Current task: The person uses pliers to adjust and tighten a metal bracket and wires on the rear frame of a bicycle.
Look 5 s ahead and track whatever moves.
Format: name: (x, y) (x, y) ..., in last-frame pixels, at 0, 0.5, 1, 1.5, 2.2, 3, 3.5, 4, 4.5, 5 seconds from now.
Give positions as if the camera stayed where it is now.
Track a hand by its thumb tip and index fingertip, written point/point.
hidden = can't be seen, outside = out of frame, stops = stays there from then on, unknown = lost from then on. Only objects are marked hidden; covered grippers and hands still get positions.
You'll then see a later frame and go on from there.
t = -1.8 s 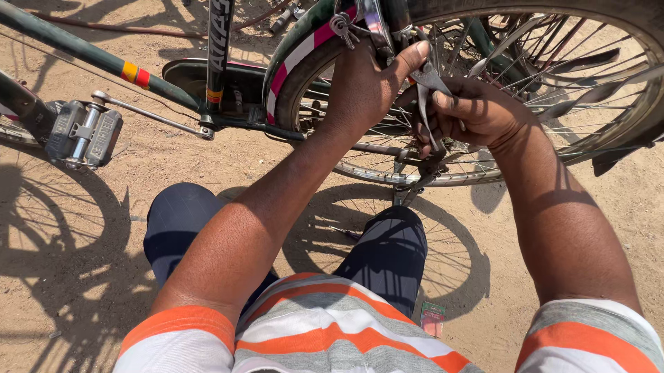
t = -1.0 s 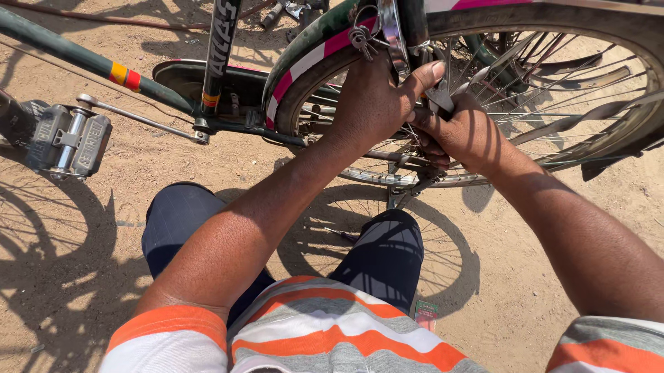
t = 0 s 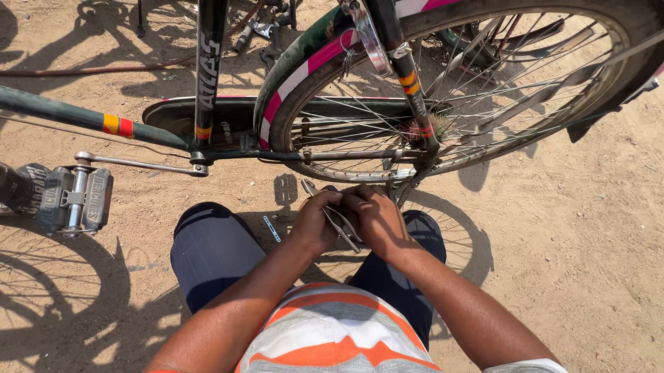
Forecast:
metal pliers: (328, 210) (278, 65) (296, 0) outside outside outside outside outside outside outside
left hand: (335, 195)/(340, 197) (319, 66)/(302, 40) outside outside outside outside outside outside outside (346, 3)/outside
right hand: (350, 211)/(341, 198) (404, 81)/(416, 79) (394, 54)/(392, 40) (397, 50)/(391, 47) (392, 39)/(396, 41) (384, 47)/(399, 47) (392, 54)/(396, 43) (393, 43)/(401, 49) (377, 69)/(399, 38) (397, 76)/(412, 52)

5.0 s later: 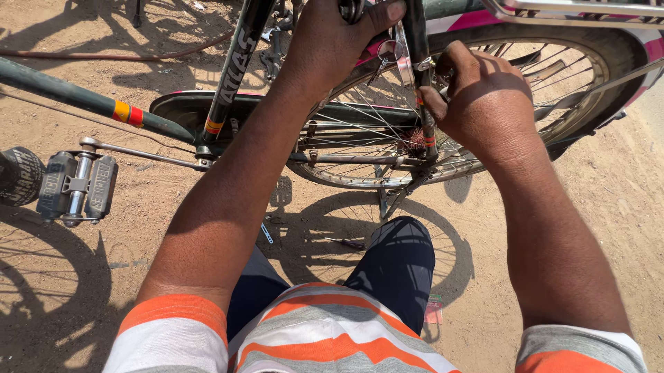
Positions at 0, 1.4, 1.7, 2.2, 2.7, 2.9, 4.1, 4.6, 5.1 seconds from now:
metal pliers: (351, 10) (467, 117) (479, 96) (480, 86) (491, 87) (487, 89) (488, 85) (480, 96) (426, 105)
left hand: (398, 24)/outside (472, 124)/(468, 123) (463, 95)/(467, 90) (457, 81)/(473, 80) (465, 79)/(491, 80) (463, 78)/(479, 81) (470, 90)/(477, 94) (459, 86)/(471, 96) (428, 88)/(400, 82)
right hand: (428, 94)/(446, 74) (501, 162)/(514, 126) (513, 135)/(517, 89) (549, 92)/(557, 94) (523, 115)/(548, 140) (529, 109)/(545, 93) (547, 111)/(580, 112) (505, 127)/(530, 104) (420, 127)/(439, 98)

